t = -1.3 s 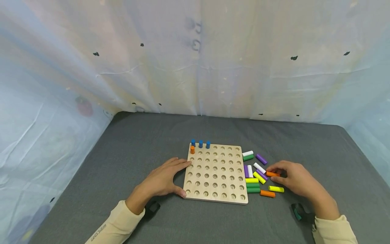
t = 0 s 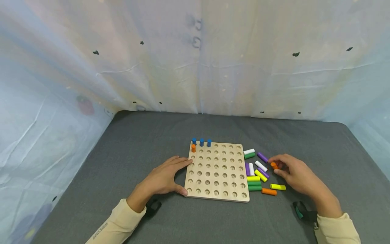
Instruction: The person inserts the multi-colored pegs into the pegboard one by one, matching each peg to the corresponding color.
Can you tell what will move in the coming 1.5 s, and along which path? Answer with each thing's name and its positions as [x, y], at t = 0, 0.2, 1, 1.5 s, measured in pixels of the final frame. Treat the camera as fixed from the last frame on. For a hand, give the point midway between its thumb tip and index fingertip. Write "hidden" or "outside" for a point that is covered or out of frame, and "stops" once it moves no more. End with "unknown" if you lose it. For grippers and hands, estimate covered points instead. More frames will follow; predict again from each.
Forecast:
orange peg: [274, 165] [274, 164] [272, 165] [252, 153]
right hand: [270, 168] [270, 167] [267, 168] [248, 157]

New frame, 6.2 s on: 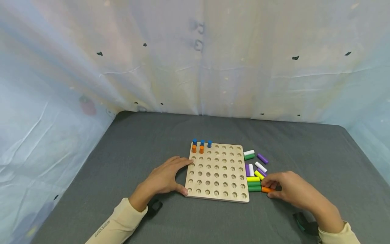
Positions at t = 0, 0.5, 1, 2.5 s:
orange peg: [268, 190] [267, 182] [266, 179] [238, 157]
right hand: [263, 195] [262, 184] [261, 182] [235, 159]

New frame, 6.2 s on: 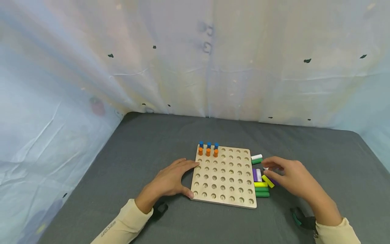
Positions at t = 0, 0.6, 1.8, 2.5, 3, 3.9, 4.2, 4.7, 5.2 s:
yellow peg: hidden [293, 188] [287, 184] [284, 183] [284, 178] [266, 164] [248, 160] [220, 156] [208, 157]
right hand: [261, 170] [284, 183] [281, 187] [276, 186] [278, 179] [262, 165] [244, 162] [215, 158] [204, 157]

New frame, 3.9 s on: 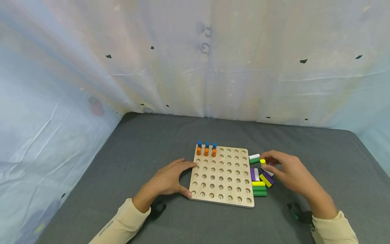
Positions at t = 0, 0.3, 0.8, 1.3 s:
yellow peg: [263, 163] [245, 160] [218, 156] [206, 156]
right hand: [259, 165] [241, 162] [213, 157] [202, 157]

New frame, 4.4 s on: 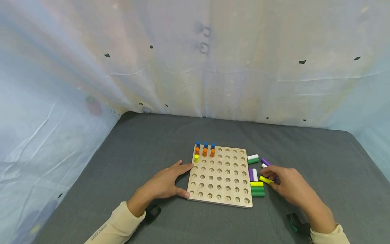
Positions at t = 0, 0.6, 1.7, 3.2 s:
yellow peg: [266, 180] [264, 179] [262, 175] [223, 158]
right hand: [262, 181] [259, 181] [258, 176] [219, 158]

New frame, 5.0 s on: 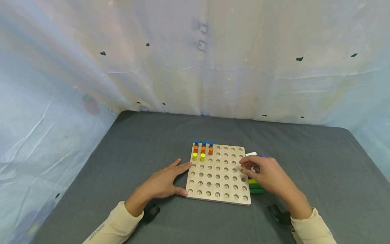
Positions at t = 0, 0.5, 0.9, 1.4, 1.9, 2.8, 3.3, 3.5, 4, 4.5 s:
yellow peg: [253, 181] [254, 182] [259, 181] [263, 181] [264, 178] [262, 177] [264, 175] [263, 174] [261, 173] [252, 163]
right hand: [239, 169] [252, 178] [257, 178] [260, 181] [262, 179] [258, 179] [257, 177] [257, 174] [258, 173] [249, 164]

